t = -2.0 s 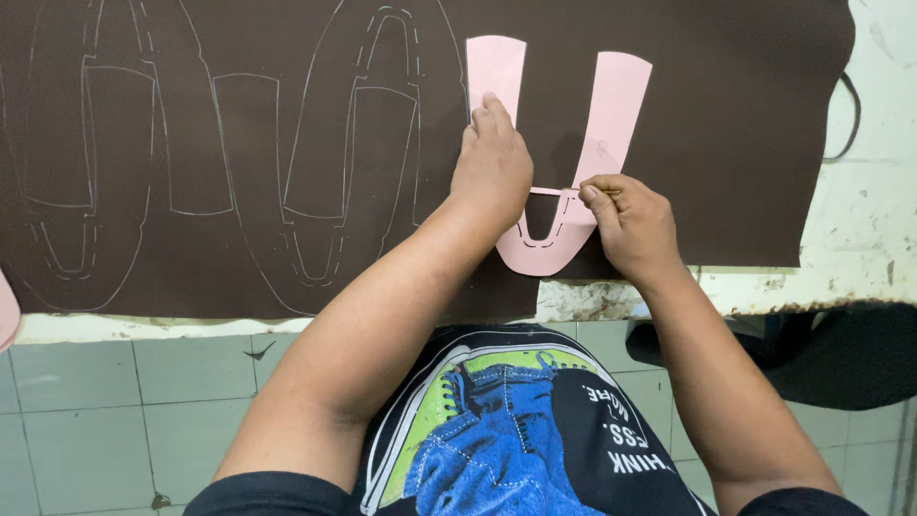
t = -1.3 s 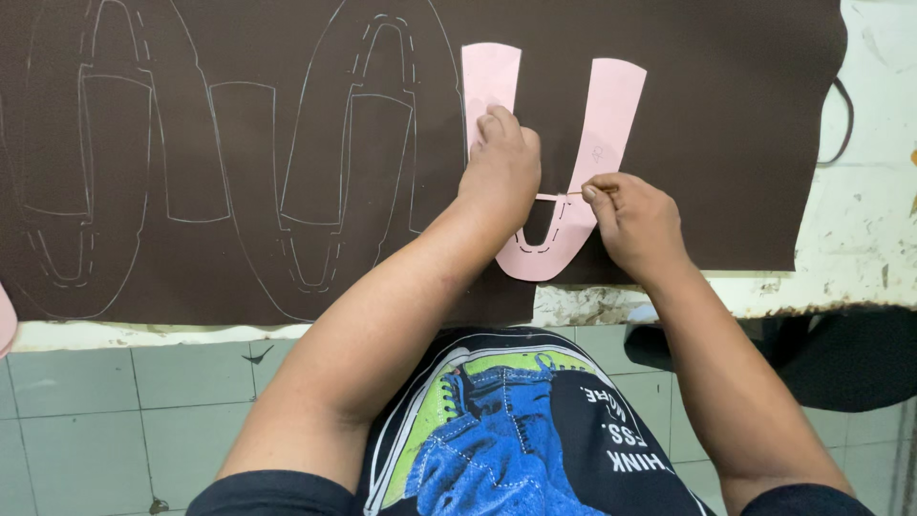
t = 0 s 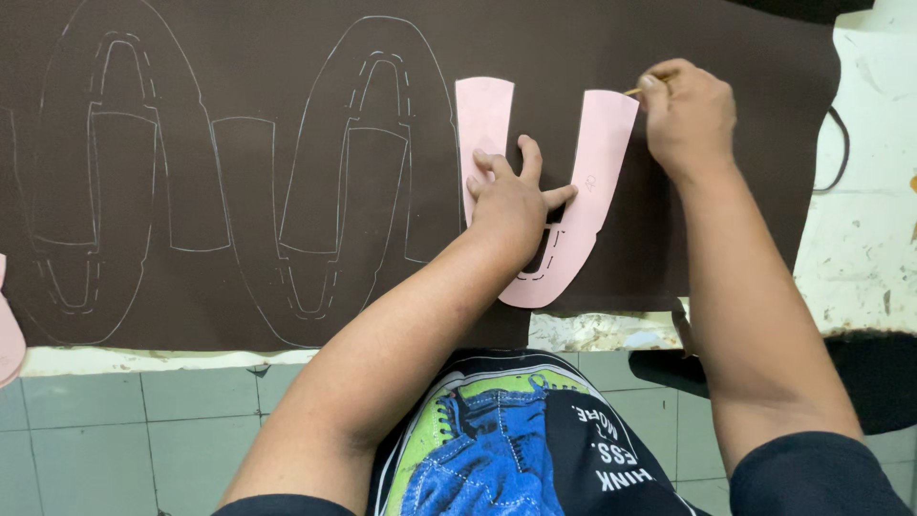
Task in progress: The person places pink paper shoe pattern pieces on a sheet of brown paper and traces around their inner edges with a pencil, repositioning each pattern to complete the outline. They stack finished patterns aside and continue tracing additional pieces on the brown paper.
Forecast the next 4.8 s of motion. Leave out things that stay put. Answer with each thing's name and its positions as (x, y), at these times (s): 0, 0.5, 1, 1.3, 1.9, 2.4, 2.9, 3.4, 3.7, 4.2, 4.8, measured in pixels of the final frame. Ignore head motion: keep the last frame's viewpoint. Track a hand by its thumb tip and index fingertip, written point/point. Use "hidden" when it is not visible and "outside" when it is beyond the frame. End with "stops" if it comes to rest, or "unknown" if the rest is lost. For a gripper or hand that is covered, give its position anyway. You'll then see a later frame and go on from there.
thin gold tracing pen: (645, 87) (638, 160) (593, 272) (576, 296) (550, 317) (519, 315) (483, 245) (567, 247) (545, 240) (545, 273) (586, 240)
left hand: (526, 231)/(575, 189) (523, 230)/(574, 191) (514, 226)/(573, 189) (509, 220)/(571, 189) (500, 280)/(554, 176) (502, 264)/(506, 183) (483, 185)/(489, 186) (487, 208)/(493, 180) (501, 255)/(488, 175) (502, 252)/(490, 180) (501, 263)/(490, 183)
right hand: (647, 68)/(641, 74) (649, 151)/(643, 158) (590, 280)/(593, 274) (573, 306)/(576, 301) (555, 331)/(555, 322) (522, 323)/(523, 316) (480, 248)/(482, 246) (569, 237)/(566, 239) (548, 246)/(543, 235) (546, 278)/(550, 273) (578, 236)/(573, 231)

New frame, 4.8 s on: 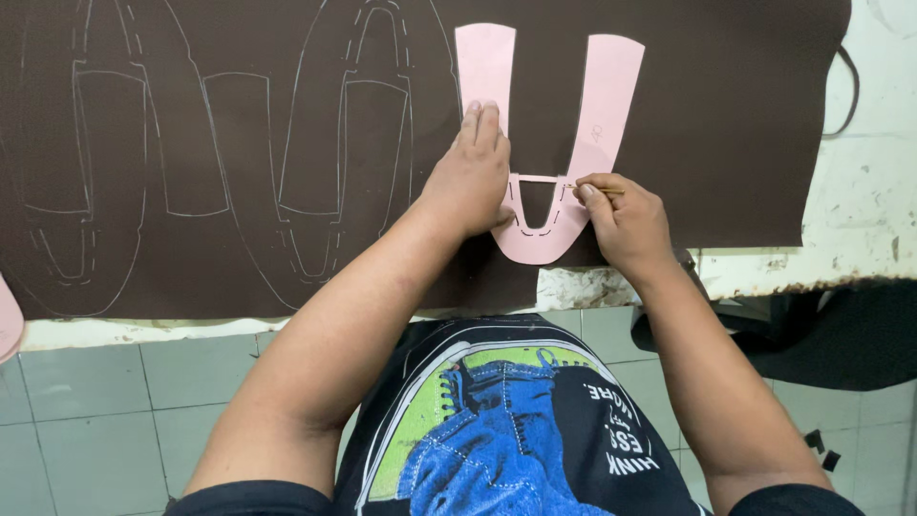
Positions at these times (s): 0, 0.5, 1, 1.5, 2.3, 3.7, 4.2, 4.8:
thin gold tracing pen: (595, 191) (581, 191) (573, 214) (561, 233) (534, 229) (610, 187) (599, 186) (515, 186)
right hand: (586, 186)/(581, 182) (578, 196)/(580, 190) (573, 219)/(572, 214) (559, 235)/(563, 233) (534, 232)/(531, 225) (604, 185)/(596, 183) (589, 184)/(587, 182) (515, 187)/(516, 182)

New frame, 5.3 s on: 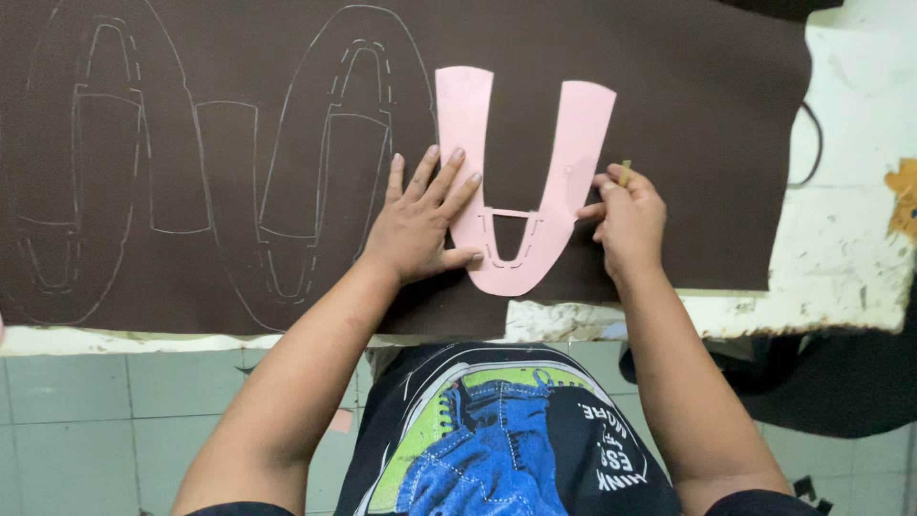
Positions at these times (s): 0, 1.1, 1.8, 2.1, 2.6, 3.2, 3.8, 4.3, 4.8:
pink paper shoe pattern: (559, 215) (638, 101) (637, 80) stops
thin gold tracing pen: (625, 176) (685, 149) (681, 133) (682, 134) (681, 131) (686, 131) (683, 131) stops
left hand: (479, 263)/(474, 173) (474, 226)/(454, 164) (492, 198)/(492, 165) (494, 197)/(487, 166) (469, 190)/(484, 173) (491, 195)/(489, 178) (491, 195)/(489, 177) (480, 191)/(487, 173) (490, 194)/(490, 174)
right hand: (608, 179)/(607, 163) (650, 151)/(667, 130) (649, 142)/(662, 125) (650, 143)/(663, 127) (651, 140)/(660, 122) stops

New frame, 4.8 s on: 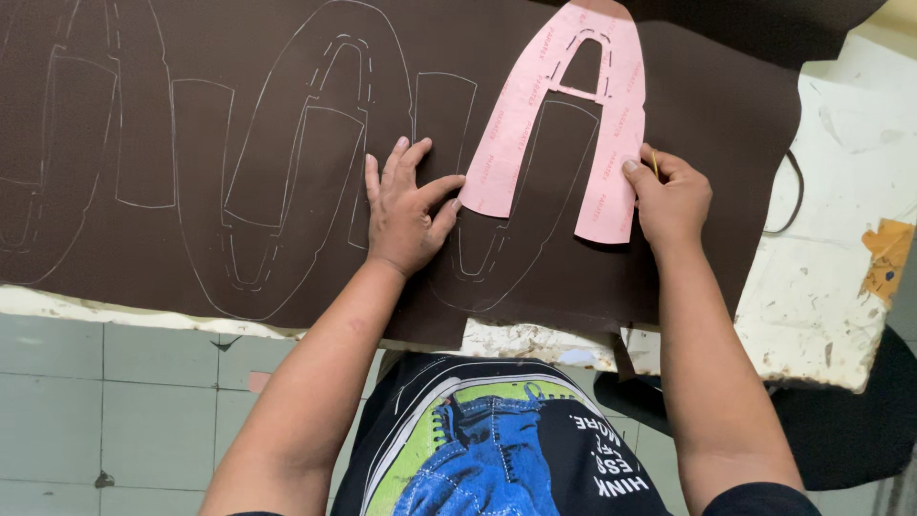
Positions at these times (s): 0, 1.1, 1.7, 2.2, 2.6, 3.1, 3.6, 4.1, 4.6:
thin gold tracing pen: (655, 165) (651, 165) (655, 171) (654, 175) (652, 175) (651, 173) (587, 119) hidden hidden
left hand: (459, 205)/(461, 185) (460, 206)/(459, 184) (447, 203)/(460, 185) (449, 205)/(457, 191) (459, 203)/(458, 184) (521, 202)/(509, 173) (588, 227)/(559, 150) (587, 251)/(567, 208) (585, 239)/(562, 212)
right hand: (629, 162)/(643, 149) (629, 164)/(642, 149) (630, 167)/(644, 151) (629, 168)/(643, 153) (628, 169)/(643, 154) (627, 170)/(643, 155) (589, 127)/(581, 123) (456, 186)/(459, 186) (481, 141)/(483, 141)

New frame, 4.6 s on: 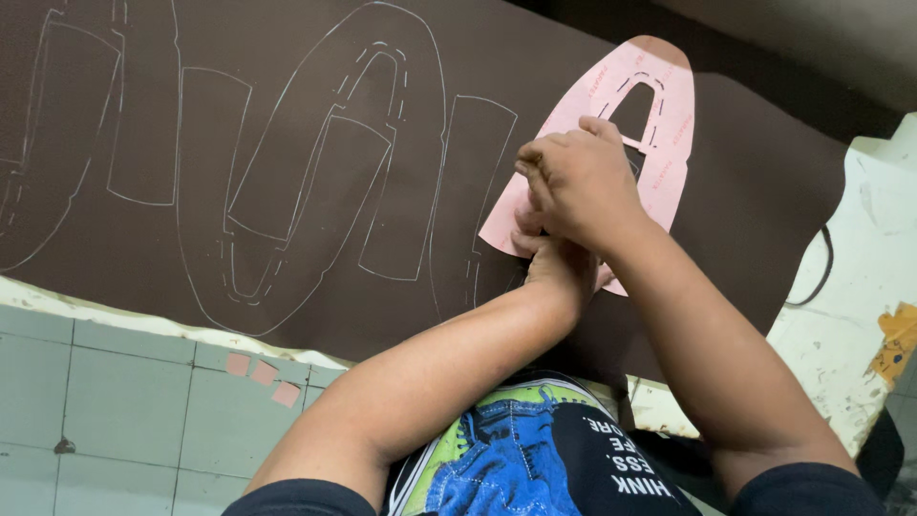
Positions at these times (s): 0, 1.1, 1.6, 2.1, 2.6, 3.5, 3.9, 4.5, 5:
thin gold tracing pen: hidden (672, 27) (710, 152) (668, 283) (670, 312) (633, 260) (645, 223) (671, 161) (671, 149)
left hand: (604, 276)/(581, 244) (607, 269)/(628, 198) (604, 266)/(625, 198) (602, 266)/(624, 199) (599, 266)/(622, 200) (569, 230)/(615, 199) (520, 231)/(533, 195) (517, 217)/(535, 182) (518, 211)/(543, 159)
right hand: (518, 173)/(519, 171) (686, 1)/(681, 8) (722, 141)/(711, 150) (677, 283)/(671, 280) (666, 313)/(664, 306) (629, 261)/(628, 259) (643, 223)/(641, 224) (667, 155)/(665, 158) (664, 141)/(660, 148)

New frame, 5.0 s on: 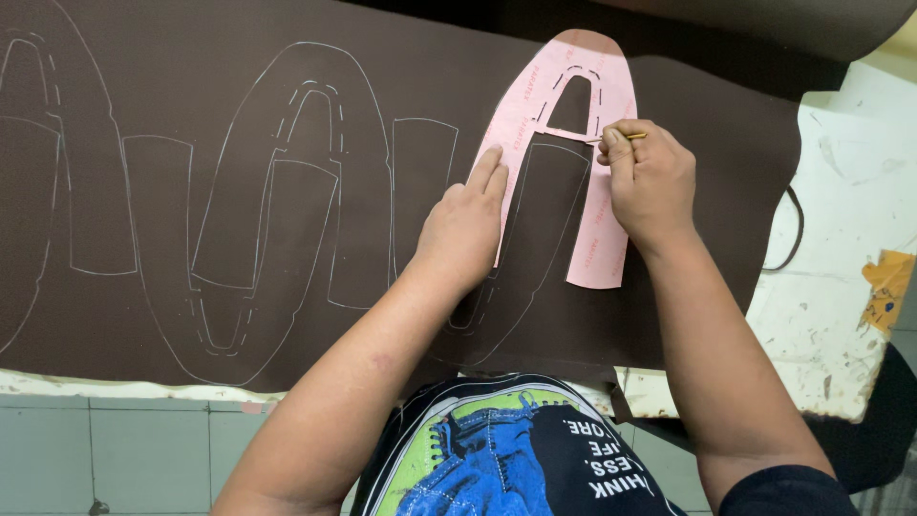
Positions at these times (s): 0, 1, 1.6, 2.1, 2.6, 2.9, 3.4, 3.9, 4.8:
thin gold tracing pen: (620, 138) (595, 71) (573, 129) (549, 132) (516, 252) (508, 275) (480, 281) (584, 178) (585, 74)
left hand: (484, 220)/(499, 165) (487, 220)/(499, 178) (485, 224)/(497, 178) (488, 211)/(498, 182) (488, 235)/(499, 176) (476, 240)/(496, 183) (470, 232)/(494, 175) (500, 202)/(504, 183) (513, 184)/(536, 122)
right hand: (611, 131)/(610, 137) (582, 64)/(581, 74) (568, 127)/(563, 129) (552, 132)/(549, 134) (524, 263)/(521, 255) (518, 286)/(513, 278) (465, 281)/(460, 270) (589, 182)/(585, 178) (582, 68)/(578, 74)

